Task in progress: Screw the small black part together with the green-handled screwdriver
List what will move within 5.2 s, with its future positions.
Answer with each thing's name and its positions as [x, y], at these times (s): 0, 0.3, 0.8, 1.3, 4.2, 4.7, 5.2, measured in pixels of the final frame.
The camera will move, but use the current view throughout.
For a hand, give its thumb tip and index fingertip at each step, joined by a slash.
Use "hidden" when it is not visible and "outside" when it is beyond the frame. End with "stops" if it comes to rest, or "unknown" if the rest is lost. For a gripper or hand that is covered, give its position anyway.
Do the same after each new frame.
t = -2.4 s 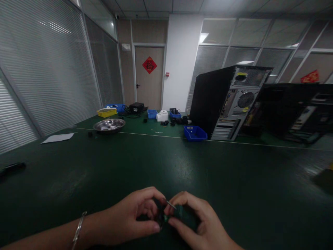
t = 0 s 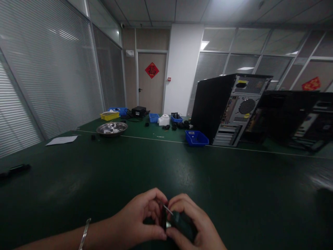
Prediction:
green-handled screwdriver: [178, 219] [178, 218] [178, 221] [176, 227] hidden hidden [178, 210]
small black plastic housing: [164, 219] [165, 218] [165, 220] hidden [152, 199] [152, 202] [158, 194]
small green circuit board: [168, 224] [168, 222] [167, 226] hidden [153, 200] [153, 202] [159, 195]
left hand: [169, 245]/[169, 211] [168, 240]/[170, 209] [168, 241]/[173, 217] [168, 235]/[173, 213] [159, 211]/[161, 200] [160, 211]/[160, 201] [167, 207]/[166, 197]
right hand: [171, 229]/[170, 225] [171, 227]/[171, 224] [167, 234]/[167, 225] [164, 239]/[165, 228] unknown

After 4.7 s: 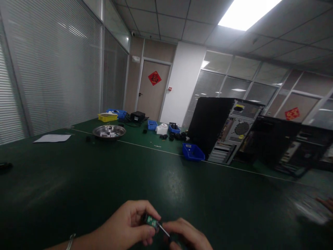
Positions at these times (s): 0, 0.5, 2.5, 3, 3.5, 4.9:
green-handled screwdriver: hidden [178, 233] hidden hidden outside outside
small black plastic housing: [150, 222] [158, 214] [159, 240] [160, 225] [163, 240] [160, 245]
small green circuit board: [151, 222] [159, 215] [160, 242] [158, 229] [162, 243] [158, 246]
left hand: [159, 234]/[159, 222] [168, 230]/[166, 217] outside/[169, 244] [163, 240]/[165, 225] [165, 241]/[173, 247] [165, 249]/[171, 245]

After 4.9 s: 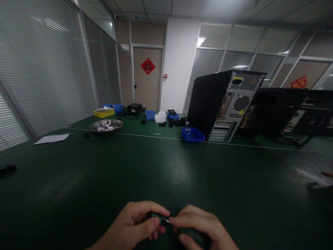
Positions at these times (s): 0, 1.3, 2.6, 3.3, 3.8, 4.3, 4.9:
green-handled screwdriver: [183, 231] [183, 233] [185, 227] [184, 226] [183, 229] [187, 220] [187, 219]
small black plastic housing: [158, 218] [158, 219] [164, 210] [161, 212] [162, 216] [159, 215] [158, 227]
small green circuit board: [157, 219] [158, 221] [161, 213] [160, 214] [161, 218] hidden hidden
left hand: [162, 220]/[170, 217] [160, 220]/[169, 218] [162, 214]/[171, 201] [163, 216]/[172, 207] [161, 210]/[169, 211] [160, 206]/[164, 208] [170, 244]/[174, 220]
right hand: [181, 238]/[167, 228] [180, 242]/[167, 226] [182, 235]/[169, 218] [181, 232]/[168, 220] [181, 235]/[168, 226] [185, 227]/[172, 214] [185, 225]/[175, 210]

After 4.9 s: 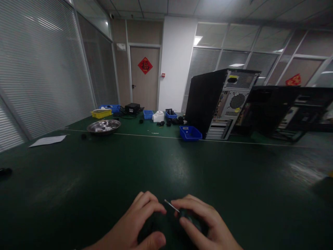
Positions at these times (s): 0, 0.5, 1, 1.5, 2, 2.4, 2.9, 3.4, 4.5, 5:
green-handled screwdriver: [184, 215] [182, 222] [181, 229] [180, 235] [182, 228] [190, 221] [185, 236] [184, 241] [189, 233] [184, 225]
small black plastic housing: [156, 224] [155, 234] [157, 214] [157, 215] [157, 215] [162, 224] [162, 237] [164, 229] [110, 156] [158, 208]
small green circuit board: hidden hidden hidden hidden [171, 231] [172, 222] [167, 236] hidden hidden [156, 210]
left hand: [167, 239]/[171, 216] outside/[170, 235] [160, 239]/[165, 206] [161, 238]/[166, 207] [161, 237]/[166, 207] outside/[168, 217] outside/[169, 233] [172, 240]/[170, 237] [111, 155]/[115, 153] [158, 201]/[165, 207]
right hand: [182, 221]/[172, 206] outside outside [175, 249]/[166, 229] [175, 246]/[166, 228] [172, 233]/[172, 220] outside/[167, 238] outside/[166, 239] [177, 239]/[170, 231] [181, 236]/[169, 214]

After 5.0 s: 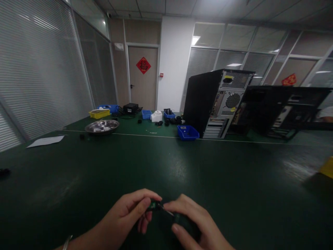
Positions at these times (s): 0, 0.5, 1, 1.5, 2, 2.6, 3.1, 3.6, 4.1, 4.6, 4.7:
small black plastic housing: [154, 204] [151, 203] [151, 207] [151, 209] [151, 208] [151, 209] [151, 203] [152, 196] [152, 200] stops
left hand: [155, 197]/[162, 203] [155, 209]/[163, 200] [157, 212]/[164, 206] [153, 211]/[162, 205] [155, 213]/[163, 206] [154, 214]/[162, 207] [153, 207]/[155, 193] [152, 202]/[158, 193] [156, 206]/[160, 203] [156, 204]/[157, 207] [156, 205]/[158, 206]
right hand: [176, 230]/[165, 209] [174, 223]/[162, 206] [172, 226]/[160, 210] [172, 227]/[160, 211] [172, 227]/[160, 212] [172, 230]/[159, 212] [173, 226]/[160, 210] [173, 225]/[160, 208] stops

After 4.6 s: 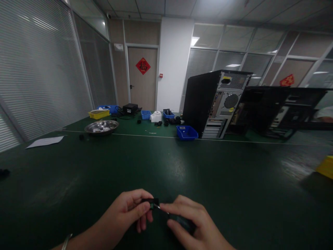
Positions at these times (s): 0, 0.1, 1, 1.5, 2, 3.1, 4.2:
green-handled screwdriver: [175, 218] [174, 217] [176, 217] [175, 218] [176, 220] [175, 221] [180, 208]
small black plastic housing: [151, 202] [151, 201] [153, 204] [153, 207] [154, 206] [141, 191] [160, 194]
small green circuit board: [152, 206] [152, 206] [153, 205] [152, 208] [153, 206] hidden [159, 195]
left hand: [155, 203]/[156, 206] [155, 204]/[157, 205] [154, 203]/[161, 202] [153, 204]/[162, 203] [153, 202]/[161, 204] [143, 182]/[150, 177] [160, 191]/[164, 188]
right hand: [170, 223]/[158, 209] [170, 222]/[158, 207] [171, 221]/[159, 205] [170, 223]/[159, 209] [172, 228]/[161, 211] [169, 225]/[159, 209] [174, 209]/[165, 197]

